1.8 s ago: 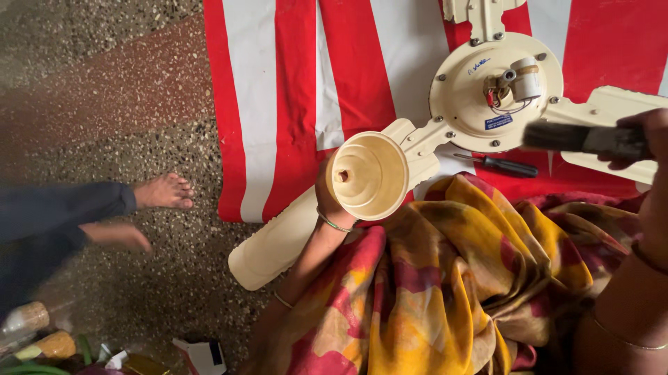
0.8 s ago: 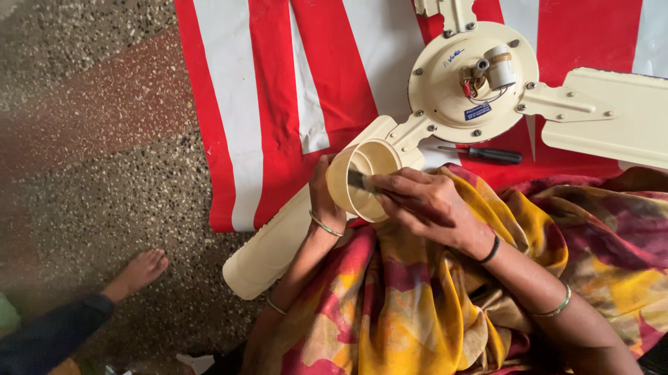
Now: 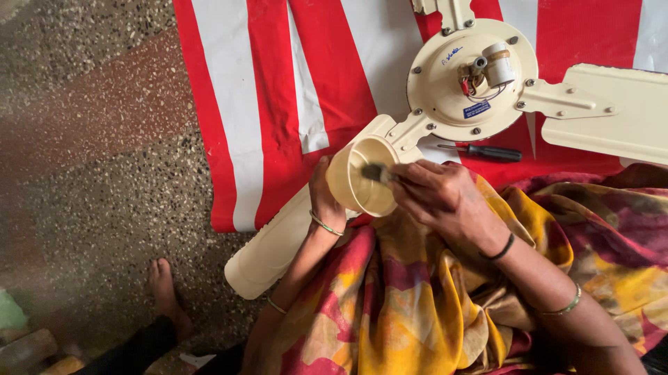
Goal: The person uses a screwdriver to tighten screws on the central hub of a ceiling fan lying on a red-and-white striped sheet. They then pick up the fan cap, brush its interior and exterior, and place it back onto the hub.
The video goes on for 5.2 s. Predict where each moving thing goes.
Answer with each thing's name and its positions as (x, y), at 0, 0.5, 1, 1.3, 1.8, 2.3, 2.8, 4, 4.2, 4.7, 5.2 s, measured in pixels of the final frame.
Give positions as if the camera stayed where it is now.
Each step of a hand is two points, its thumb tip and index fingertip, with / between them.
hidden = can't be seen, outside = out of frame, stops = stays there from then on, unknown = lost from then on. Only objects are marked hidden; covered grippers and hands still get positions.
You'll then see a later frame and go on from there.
cream conical fan cap: (363, 176) (366, 180) (368, 180) (366, 186) (367, 185) (373, 187) (371, 187) (345, 160) (346, 169) (358, 190) (361, 191)
paintbrush with dark red handle: (415, 189) (417, 184) (425, 179) (427, 180) (431, 203) (442, 182) (436, 214) outside (526, 157) (460, 215) (404, 208)
left hand: (320, 159)/(341, 162) (328, 160)/(343, 157) (351, 169)/(353, 156) (330, 160)/(351, 159) (329, 157)/(356, 155) (331, 157)/(353, 166) (341, 164)/(357, 166) (322, 162)/(332, 145) (331, 161)/(344, 145) (343, 173)/(336, 150) (351, 177)/(336, 158)
right hand: (396, 194)/(389, 178) (400, 189)/(394, 168) (409, 181)/(403, 165) (408, 185)/(399, 170) (403, 205)/(393, 188) (419, 185)/(413, 170) (409, 214)/(397, 197) (639, 106)/(629, 100) (537, 151)/(513, 131) (446, 220)/(436, 190) (392, 217)/(373, 197)

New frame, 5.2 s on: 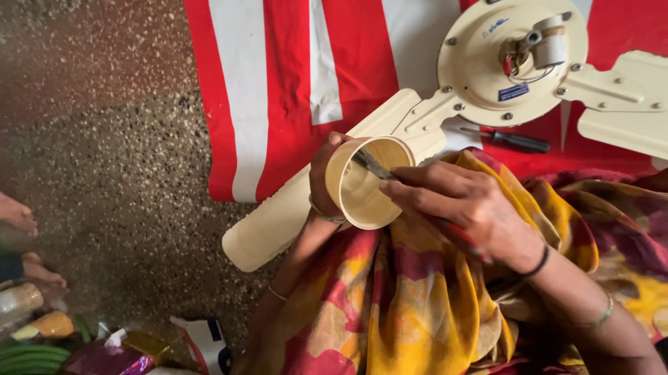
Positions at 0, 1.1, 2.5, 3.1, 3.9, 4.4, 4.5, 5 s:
cream conical fan cap: (369, 182) (517, 159) (532, 70) (532, 68) (531, 72) (528, 70) stops
paintbrush with dark red handle: (423, 206) (609, 211) (610, 109) (608, 112) (604, 116) (601, 113) (594, 112) outside
left hand: (360, 166)/(346, 142) (542, 248)/(587, 142) (559, 106)/(547, 27) (562, 103)/(542, 27) (546, 123)/(532, 29) (540, 121)/(517, 34) (538, 119)/(515, 31) (507, 139)/(457, 49)
right hand: (407, 215)/(390, 192) (569, 174)/(550, 147) (548, 122)/(599, 59) (549, 121)/(597, 58) (550, 122)/(602, 60) (549, 118)/(593, 64) (550, 116)/(589, 68) outside

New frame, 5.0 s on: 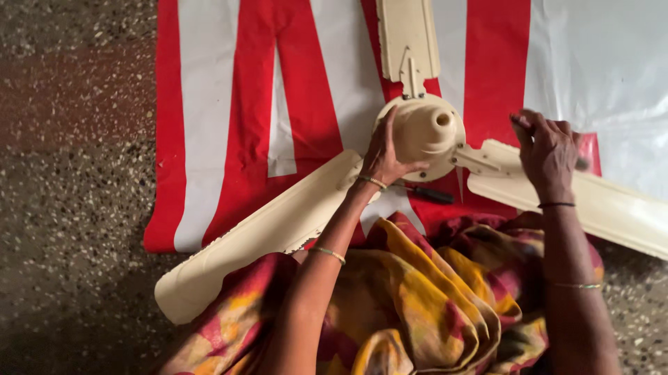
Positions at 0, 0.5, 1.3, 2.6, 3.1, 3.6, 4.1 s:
cream conical fan cap: (428, 129) (430, 127) (429, 121) (430, 111) (433, 109) (436, 111) (441, 114)
paintbrush with dark red handle: (548, 143) (517, 100) stops
left hand: (426, 167)/(392, 106) (404, 157)/(383, 121) (394, 157)/(385, 126) (394, 158)/(381, 126) (393, 161)/(383, 125) stops
right hand: (518, 128)/(524, 120) (486, 138)/(490, 87) (438, 132)/(422, 98) (422, 127)/(455, 78) (422, 133)/(476, 83) (424, 139)/(476, 91) (473, 150)/(492, 123)

